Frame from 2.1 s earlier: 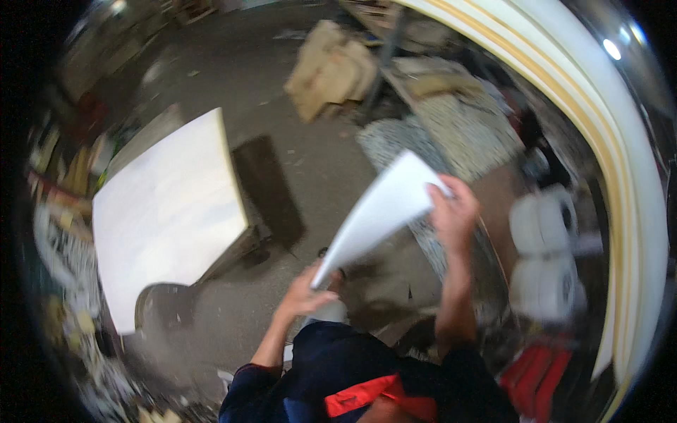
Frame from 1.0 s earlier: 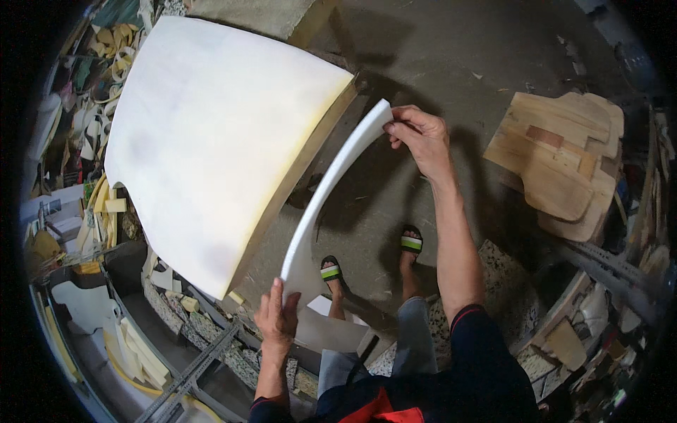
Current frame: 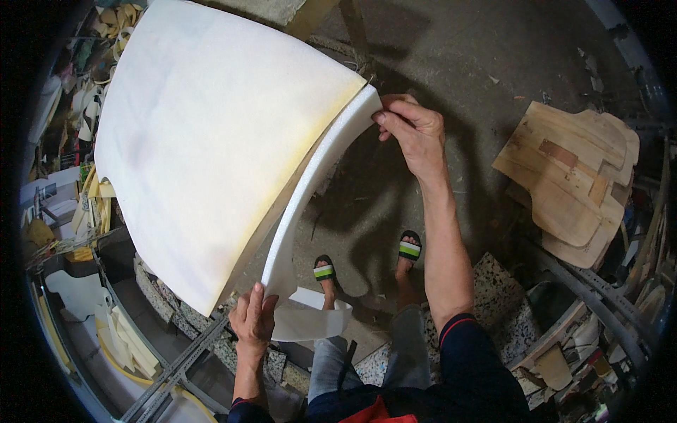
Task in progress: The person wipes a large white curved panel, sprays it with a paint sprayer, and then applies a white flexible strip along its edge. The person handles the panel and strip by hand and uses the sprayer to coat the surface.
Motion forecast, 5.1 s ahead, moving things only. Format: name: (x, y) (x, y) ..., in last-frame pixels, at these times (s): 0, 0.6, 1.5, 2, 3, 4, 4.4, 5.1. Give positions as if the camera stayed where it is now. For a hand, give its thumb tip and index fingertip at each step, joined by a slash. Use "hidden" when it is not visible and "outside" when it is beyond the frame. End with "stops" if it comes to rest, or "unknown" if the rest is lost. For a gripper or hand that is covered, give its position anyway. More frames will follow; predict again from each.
white flexible foam strip: (292, 217) (290, 217) (292, 207) (284, 215) (290, 253) (279, 273) (284, 256) (270, 272)
left hand: (271, 295)/(257, 280) (269, 296)/(256, 281) (263, 292)/(251, 278) (263, 291)/(249, 277) (273, 311)/(271, 294) (274, 323)/(272, 308) (253, 333)/(254, 320) (255, 330)/(256, 317)
right hand: (377, 115)/(371, 107) (374, 114)/(368, 104) (368, 114)/(363, 99) (372, 132)/(391, 98) (319, 192)/(365, 116) (303, 197)/(355, 122) unknown

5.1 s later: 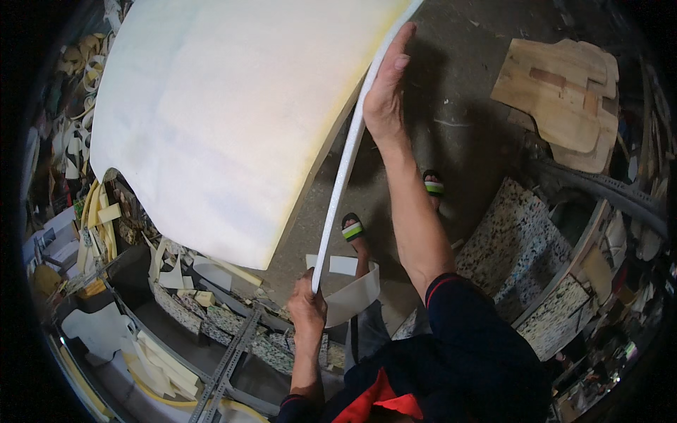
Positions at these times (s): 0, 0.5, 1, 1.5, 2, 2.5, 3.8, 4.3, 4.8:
white flexible foam strip: (341, 185) (342, 194) (326, 202) (318, 204) (316, 202) (308, 208) (304, 219) (295, 242) (290, 252)
left hand: (314, 288)/(313, 270) (313, 297)/(317, 278) (300, 293)/(301, 275) (296, 285)/(294, 274) (293, 287)/(295, 269) (289, 287)/(290, 269) (285, 288)/(282, 266) (287, 285)/(287, 266) (282, 282)/(286, 267)
right hand: (395, 61)/(409, 22) (428, 15)/outside (368, 115)/(388, 56) (356, 134)/(384, 67) unknown

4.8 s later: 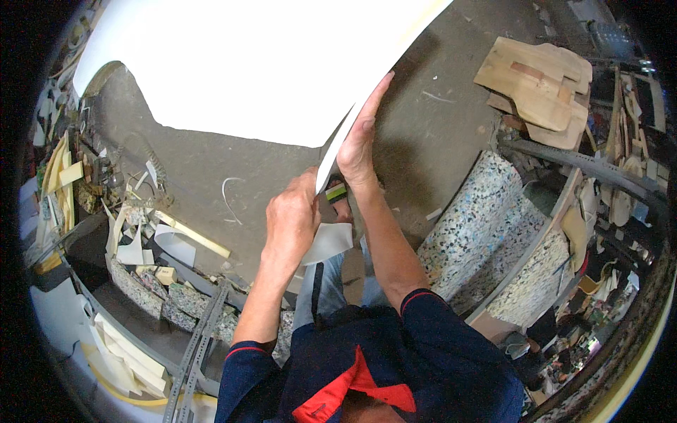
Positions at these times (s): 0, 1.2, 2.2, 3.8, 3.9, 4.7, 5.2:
white flexible foam strip: (337, 143) (317, 161) (346, 122) (257, 142) (257, 141) (242, 128) (225, 124)
left hand: (308, 195)/(318, 172) (297, 185)/(303, 173) (276, 209)/(281, 184) (172, 173)/(181, 163) (169, 170)/(179, 160) (150, 146)/(162, 136) (146, 134)/(160, 128)
right hand: (368, 123)/(390, 73) (333, 166)/(362, 115) outside unknown

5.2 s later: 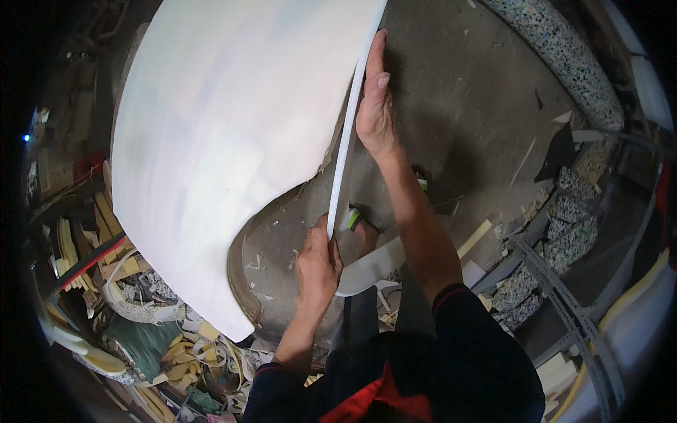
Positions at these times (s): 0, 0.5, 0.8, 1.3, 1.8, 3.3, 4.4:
white flexible foam strip: (347, 132) (342, 140) (337, 139) (332, 155) (327, 150) (313, 191) (284, 190)
left hand: (329, 241)/(327, 215) (323, 243)/(322, 216) (317, 242)/(316, 214) (310, 236)/(309, 211) (299, 234)/(298, 210) (278, 281)/(272, 271) (266, 273)/(261, 268)

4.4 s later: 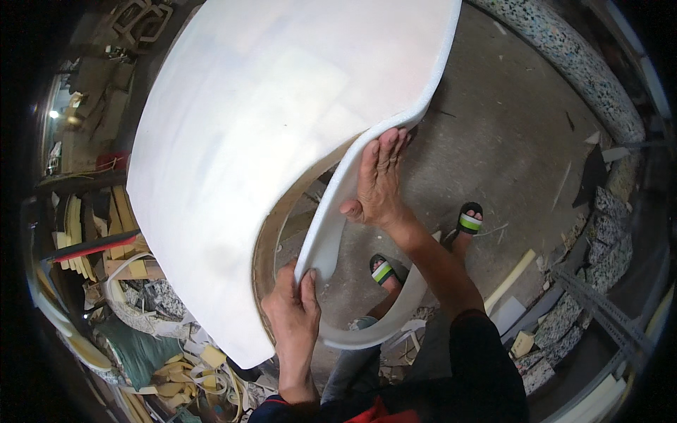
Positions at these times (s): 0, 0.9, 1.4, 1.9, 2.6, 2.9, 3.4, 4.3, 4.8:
white flexible foam strip: (348, 167) (324, 184) (340, 198) (338, 194) (314, 203) (307, 211) (301, 217) (289, 230) (281, 236)
left hand: (307, 274)/(301, 268) (326, 286)/(316, 273) (312, 331)/(304, 314) (306, 339)/(295, 325) (304, 329)/(294, 315) (305, 327)/(295, 312) (309, 323)/(296, 306) (319, 358)/(301, 342) (321, 361)/(303, 345)

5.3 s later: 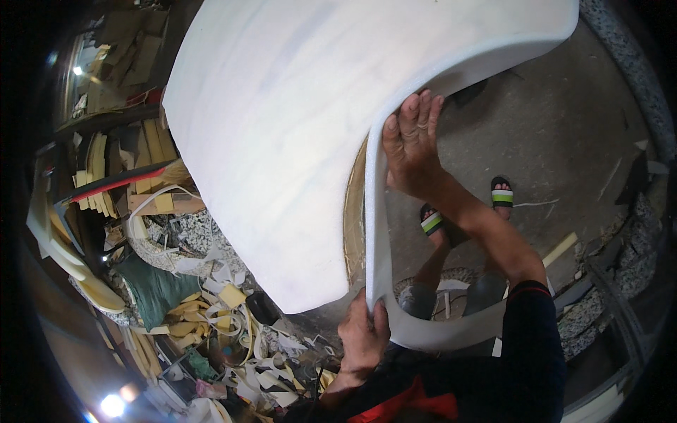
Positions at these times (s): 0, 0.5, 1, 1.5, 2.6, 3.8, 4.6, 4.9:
white flexible foam strip: (376, 143) (364, 154) (361, 171) (373, 177) (353, 195) (370, 175) (383, 163) (403, 121)
left hand: (379, 305)/(367, 285) (372, 310)/(362, 292) (368, 318)/(361, 302) (366, 315)/(358, 298) (372, 314)/(364, 298) (363, 312)/(357, 297) (365, 303)/(364, 292) (360, 300)/(361, 285)
right hand: (372, 142)/(383, 117) (370, 152)/(371, 135) (372, 167)/(370, 141) (406, 196)/(401, 148) (322, 286)/(367, 168) (335, 222)/(380, 175) (475, 10)/(442, 45) (504, 1)/(491, 38)

